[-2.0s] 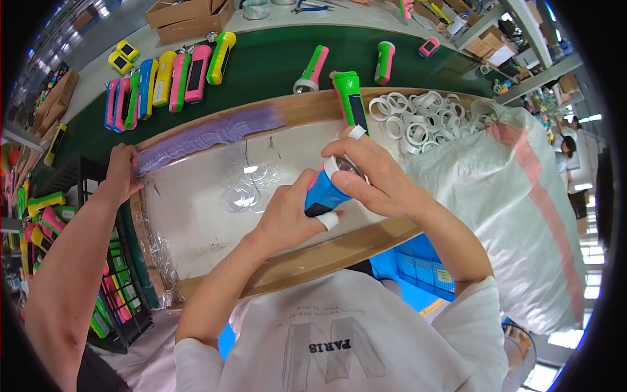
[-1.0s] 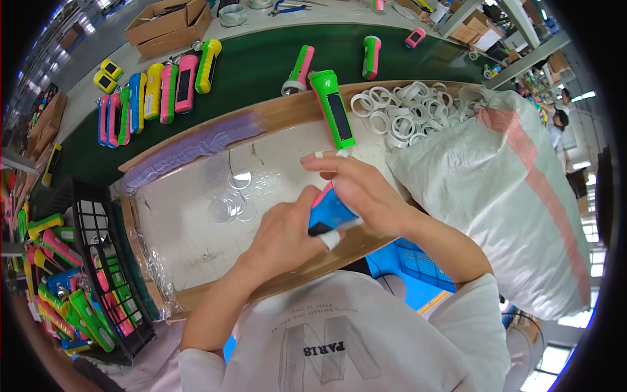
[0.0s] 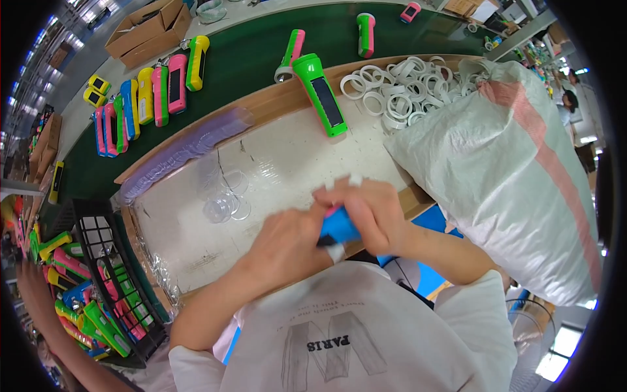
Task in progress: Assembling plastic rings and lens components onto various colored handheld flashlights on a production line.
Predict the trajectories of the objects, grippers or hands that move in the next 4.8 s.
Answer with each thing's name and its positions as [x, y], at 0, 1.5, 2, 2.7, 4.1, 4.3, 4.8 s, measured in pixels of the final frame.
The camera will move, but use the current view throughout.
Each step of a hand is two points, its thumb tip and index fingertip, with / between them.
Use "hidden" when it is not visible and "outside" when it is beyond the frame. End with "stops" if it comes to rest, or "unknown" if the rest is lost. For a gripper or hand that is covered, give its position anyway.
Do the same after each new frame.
blue and pink flashlight: [338, 226] [380, 210] [306, 46] [297, 41] stops
green and pink flashlight: [320, 95] [320, 95] [320, 95] [313, 91] [283, 186] [286, 182] [283, 195]
clear round lens: hidden hidden hidden hidden [254, 167] [246, 175] [248, 179]
left hand: [326, 248]/[324, 204] [360, 223]/[350, 197] [273, 67]/[254, 61] [248, 137]/[256, 126] [260, 168]/[255, 160] [263, 175]/[258, 166] [265, 181]/[259, 167]
right hand: [349, 203]/[325, 198] [366, 152]/[357, 158] [364, 122]/[372, 114] [319, 118]/[335, 90] [279, 206]/[279, 167] [278, 211]/[289, 147] [278, 223]/[280, 168]

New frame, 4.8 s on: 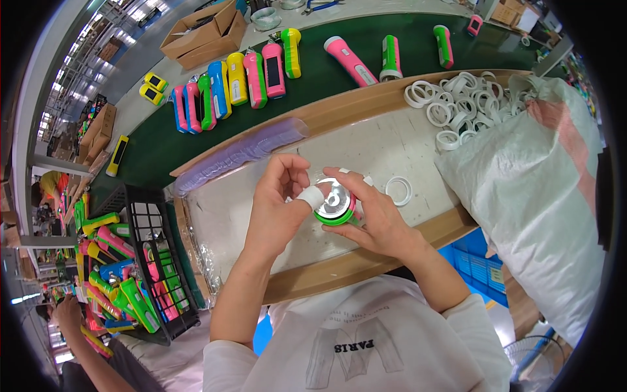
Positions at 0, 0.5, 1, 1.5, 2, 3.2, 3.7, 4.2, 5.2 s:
green and pink flashlight: [335, 205] [346, 210] [350, 207] [346, 206] [339, 216] [353, 210] [345, 209] [359, 211] [351, 218]
white plastic ring: [398, 191] [398, 191] [398, 191] [398, 191] [398, 191] [398, 191] [398, 191] [399, 185] [365, 216]
clear round lens: [304, 186] hidden hidden hidden [320, 191] [353, 209] [344, 211] [359, 211] [372, 215]
left hand: [319, 190]/[315, 176] [348, 228]/[342, 190] [347, 225]/[342, 186] [344, 224]/[335, 184] [323, 206]/[326, 192] [357, 235]/[351, 217] [363, 236]/[341, 218] [368, 233]/[355, 218] [370, 233]/[378, 219]
right hand: [328, 231]/[335, 180] [343, 232]/[353, 195] [343, 231]/[353, 175] [339, 231]/[349, 178] [339, 237]/[340, 189] [346, 231]/[350, 201] [366, 221]/[356, 184] [403, 209]/[404, 190] [363, 249]/[373, 216]

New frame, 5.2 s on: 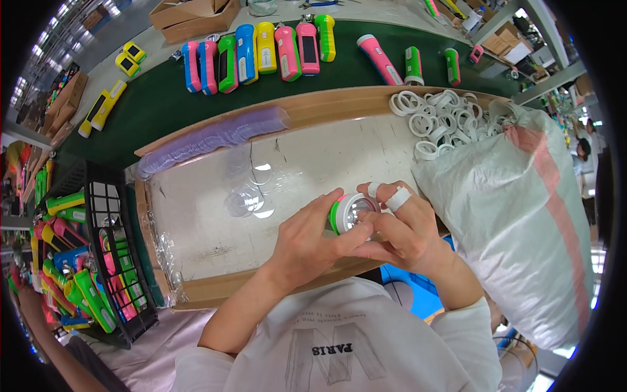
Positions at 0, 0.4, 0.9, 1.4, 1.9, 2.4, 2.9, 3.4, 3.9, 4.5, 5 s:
green and pink flashlight: [345, 215] [342, 216] [345, 222] [351, 222] [353, 218] [351, 219] [354, 215] [352, 175] [354, 128] [416, 59] [416, 59]
white plastic ring: [357, 214] [361, 217] [372, 226] [381, 227] [381, 216] [378, 220] [384, 213] [372, 158] [378, 95] [430, 48] [430, 48]
clear round lens: [361, 214] [361, 215] [372, 221] [383, 226] [385, 215] [387, 214] [389, 212] [375, 157] hidden hidden hidden
bunch of colorful flashlights: [261, 51] [261, 51] [261, 51] [261, 51] [261, 51] [261, 51] [261, 51] [261, 51] [261, 51] [261, 51] [303, 28]
left hand: [353, 232]/[368, 218] [363, 242]/[361, 222] [366, 244]/[368, 244] [369, 241]/[377, 238] [376, 237]/[375, 230] [378, 240]/[384, 228] [382, 236]/[383, 225] [360, 191]/[355, 163] [376, 125]/[358, 118] [326, 60]/[307, 38] [252, 44]/[219, 38]
right hand: [350, 248]/[365, 214] [352, 252]/[366, 217] [386, 243]/[358, 215] [388, 253]/[385, 204] [384, 249]/[382, 196] [386, 243]/[381, 198] [382, 235]/[383, 191] [370, 172]/[378, 152] [378, 88]/[377, 90] [336, 43]/[358, 39] [343, 41]/[345, 42]

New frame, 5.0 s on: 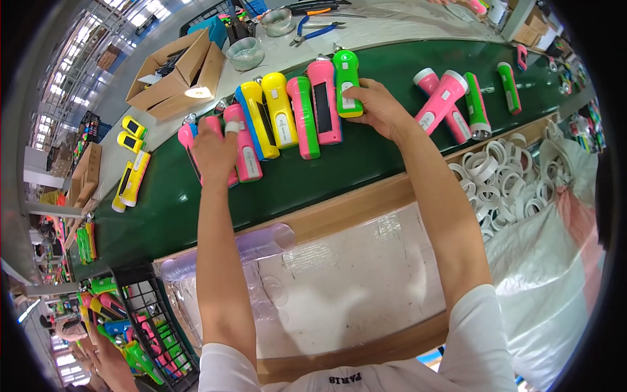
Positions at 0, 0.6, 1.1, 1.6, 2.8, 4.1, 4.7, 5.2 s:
bunch of colorful flashlights: [276, 115] [266, 123] [276, 109] [384, 189] [376, 222] stops
blue and pink flashlight: hidden [200, 157] [247, 127] [349, 227] [324, 270] [298, 367] [283, 376] [286, 373]
left hand: [238, 120]/[203, 118] [187, 137]/[201, 139] [226, 108]/[257, 99] [347, 232]/[349, 198] [330, 291]/[317, 255] [313, 379]/[292, 357] outside/[268, 364] [299, 391]/[272, 362]
right hand: [346, 92]/[352, 85] [305, 94]/[305, 91] [284, 91]/[297, 74] [407, 211]/[409, 125] [435, 259]/[455, 233] [310, 380]/[293, 378] [298, 245]/[295, 229] [291, 266]/[293, 258]

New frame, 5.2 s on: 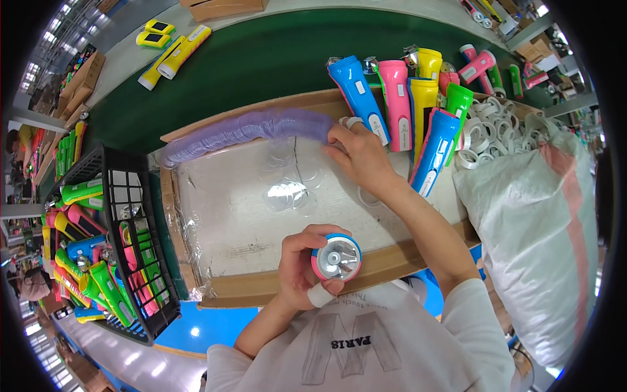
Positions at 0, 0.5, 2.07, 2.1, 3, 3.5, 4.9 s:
blue and pink flashlight: [336, 258] [340, 253] [336, 282] [335, 284] [323, 283] [331, 278] [325, 275]
white plastic ring: [393, 193] [393, 193] [350, 281] [349, 284] [352, 295] [366, 287] [361, 280]
clear round lens: [330, 137] [344, 251] [355, 269] [355, 272] [374, 279] [383, 283] [378, 273]
left hand: [348, 288]/[322, 240] [348, 274]/[318, 229] [340, 281]/[356, 271] [341, 282]/[358, 275] [367, 291]/[373, 292] [367, 290]/[376, 291] [362, 290]/[375, 286]
right hand: [328, 151]/[334, 140] [361, 271]/[356, 249] [345, 299]/[365, 268] [347, 301]/[365, 270] [390, 300]/[361, 280] [387, 299]/[378, 260] [381, 299]/[375, 259]

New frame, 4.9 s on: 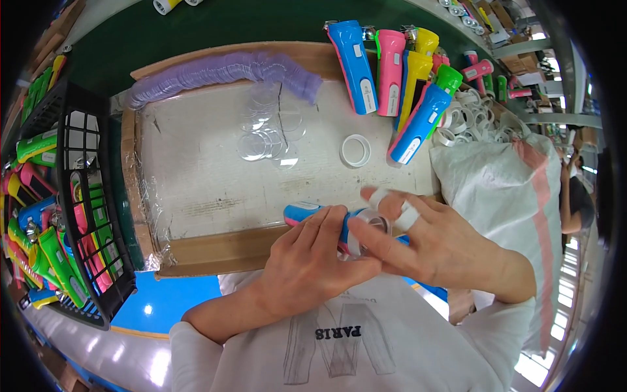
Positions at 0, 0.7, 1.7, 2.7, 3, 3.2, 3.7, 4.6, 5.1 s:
blue and pink flashlight: [330, 224] [353, 187] outside outside stops
blue and pink flashlight: [354, 67] [354, 67] [354, 67] [329, 173] [347, 188] [358, 197] [346, 190] [330, 193] [349, 197]
white plastic ring: [368, 231] [379, 176] outside outside stops
white plastic ring: [355, 151] [355, 151] [351, 151] [368, 162] stops
clear round lens: [372, 230] [374, 172] hidden hidden hidden hidden hidden hidden hidden
clear round lens: hidden hidden hidden [286, 124] [295, 141] [301, 153] [318, 186] [339, 193] [348, 196]
left hand: [352, 251]/[369, 244] [347, 205]/[353, 163] [295, 24]/[295, 2] [277, 98]/[285, 102] [341, 165]/[347, 157] [347, 212]/[368, 202] [306, 184]/[307, 180] [317, 219]/[317, 190] [350, 215]/[351, 178]
right hand: [374, 259]/[375, 212] [358, 192]/[376, 161] [345, 175]/[351, 160] [328, 208]/[349, 142] [336, 214]/[368, 135] [326, 218]/[348, 139] [331, 222]/[342, 184] [326, 229]/[337, 209] [341, 222]/[370, 192]

